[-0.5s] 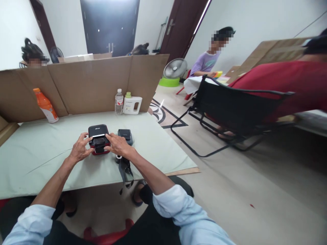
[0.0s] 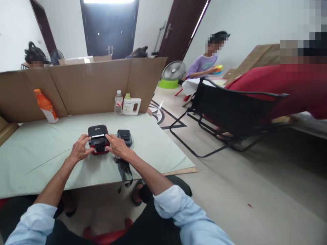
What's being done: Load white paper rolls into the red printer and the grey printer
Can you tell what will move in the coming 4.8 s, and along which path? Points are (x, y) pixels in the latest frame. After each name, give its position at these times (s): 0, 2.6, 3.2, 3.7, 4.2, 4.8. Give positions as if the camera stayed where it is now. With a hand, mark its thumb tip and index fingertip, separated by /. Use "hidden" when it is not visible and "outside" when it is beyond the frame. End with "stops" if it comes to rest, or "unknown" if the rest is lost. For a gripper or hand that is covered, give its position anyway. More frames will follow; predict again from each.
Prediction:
red and black printer: (99, 139) (69, 143) stops
small grey printer: (125, 137) (125, 137) (125, 137) (125, 136) (112, 136) (102, 143)
left hand: (93, 148)/(92, 139) (66, 153)/(66, 139) (106, 150)/(108, 142) (123, 145)/(122, 138) (109, 146)/(107, 136) (99, 150)/(95, 139)
right hand: (106, 147)/(105, 137) (111, 146)/(101, 142) (134, 132)/(133, 133) (131, 136)/(130, 142) (118, 137)/(119, 142) (110, 144)/(108, 145)

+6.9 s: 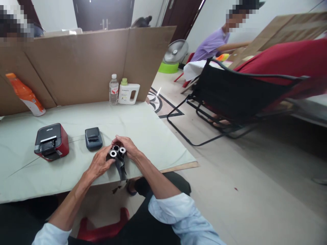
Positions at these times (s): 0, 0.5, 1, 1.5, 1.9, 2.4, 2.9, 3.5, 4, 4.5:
bunch of paper rolls with dark tails: (118, 152) (106, 157) (104, 158) stops
dark printed paper roll: (117, 148) (106, 152) (105, 154) stops
left hand: (113, 159)/(116, 145) (103, 164)/(107, 150) (100, 165)/(104, 151) (88, 151)/(87, 141) (91, 147)/(89, 137) (95, 155)/(87, 140) (91, 153)/(86, 132) (93, 149)/(88, 128) (93, 148)/(89, 134) (87, 134)/(87, 135)
right hand: (115, 136)/(113, 142) (103, 141)/(104, 148) (103, 143)/(101, 149) (101, 146)/(101, 139) (99, 147)/(98, 136) (99, 149)/(98, 138) (101, 149)/(99, 139) (102, 145)/(99, 135) (100, 147)/(100, 135) (99, 147)/(99, 135)

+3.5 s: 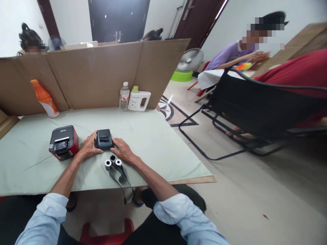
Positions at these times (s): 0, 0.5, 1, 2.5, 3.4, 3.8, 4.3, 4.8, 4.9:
left hand: (102, 151)/(98, 131) (101, 151)/(99, 137) (97, 137)/(97, 137) (98, 137)/(96, 136) (100, 137)/(98, 133) (102, 136)/(100, 130) (102, 135)/(102, 128) (102, 135)/(103, 129) (102, 132)/(102, 127)

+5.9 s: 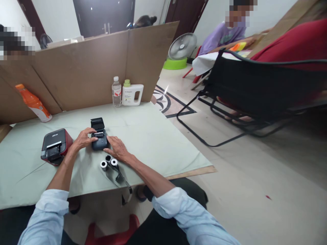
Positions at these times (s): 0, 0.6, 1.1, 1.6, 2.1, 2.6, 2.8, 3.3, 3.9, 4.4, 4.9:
white paper roll with grey tail: (99, 134) (99, 134) (99, 134) (98, 132) (98, 133) (106, 132) (114, 135) (121, 144) (120, 157) stops
left hand: (96, 138)/(97, 133) (95, 130)/(94, 135) (94, 134)/(96, 133) (96, 131)/(98, 131) (96, 135)/(99, 133) (102, 133)/(107, 132) (112, 136)/(114, 136) (113, 148)/(117, 145) (118, 155)/(122, 151) (108, 167)/(107, 164) (106, 163)/(112, 153)
right hand: (104, 150)/(105, 138) (104, 150)/(105, 138) (104, 150)/(104, 137) (104, 150)/(105, 138) (104, 150)/(104, 138) (108, 139)/(108, 128) (112, 137)/(113, 137) (123, 144)/(125, 146) (128, 151)/(131, 155) (122, 146)/(125, 150) (122, 146)/(124, 149)

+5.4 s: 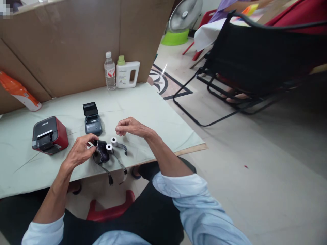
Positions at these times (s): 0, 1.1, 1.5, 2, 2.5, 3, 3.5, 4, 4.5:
small grey printer: (92, 122) (92, 122) (92, 122) (92, 122) (92, 122) (92, 122) (92, 122) (92, 122) (86, 125)
dark printed paper roll: (99, 147) (100, 151) (97, 140) (99, 125) (95, 118) (92, 121) stops
left hand: (94, 147)/(99, 142) (93, 150)/(100, 145) (93, 141)/(93, 134) (95, 131)/(93, 125) (88, 118)/(90, 114) (87, 123)/(90, 119) stops
right hand: (114, 130)/(117, 133) (115, 129)/(117, 131) (110, 133)/(107, 128) (96, 128)/(96, 128) (101, 117)/(96, 118) (97, 121)/(94, 123) (98, 124)/(94, 125) stops

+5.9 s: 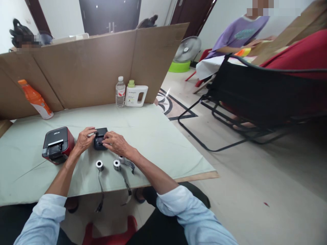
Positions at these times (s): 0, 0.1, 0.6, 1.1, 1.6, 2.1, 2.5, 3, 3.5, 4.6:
small grey printer: (101, 138) (101, 138) (101, 139) (101, 139) (101, 138) (101, 137) (101, 138) (101, 138) (100, 138) (126, 131)
left hand: (94, 135)/(98, 132) (94, 137)/(98, 134) (94, 142)/(98, 135) (100, 149)/(98, 136) (99, 150)/(97, 135) (99, 150)/(98, 138) (99, 150)/(98, 136) (98, 150)/(97, 136) (99, 150)/(97, 137) (121, 143)/(122, 126)
right hand: (104, 144)/(102, 145) (104, 144)/(102, 145) (104, 143)/(103, 132) (107, 146)/(104, 133) (107, 146)/(104, 132) (108, 147)/(105, 134) (108, 147)/(105, 134) (108, 146)/(104, 135) (108, 146)/(104, 135) (127, 130)/(129, 124)

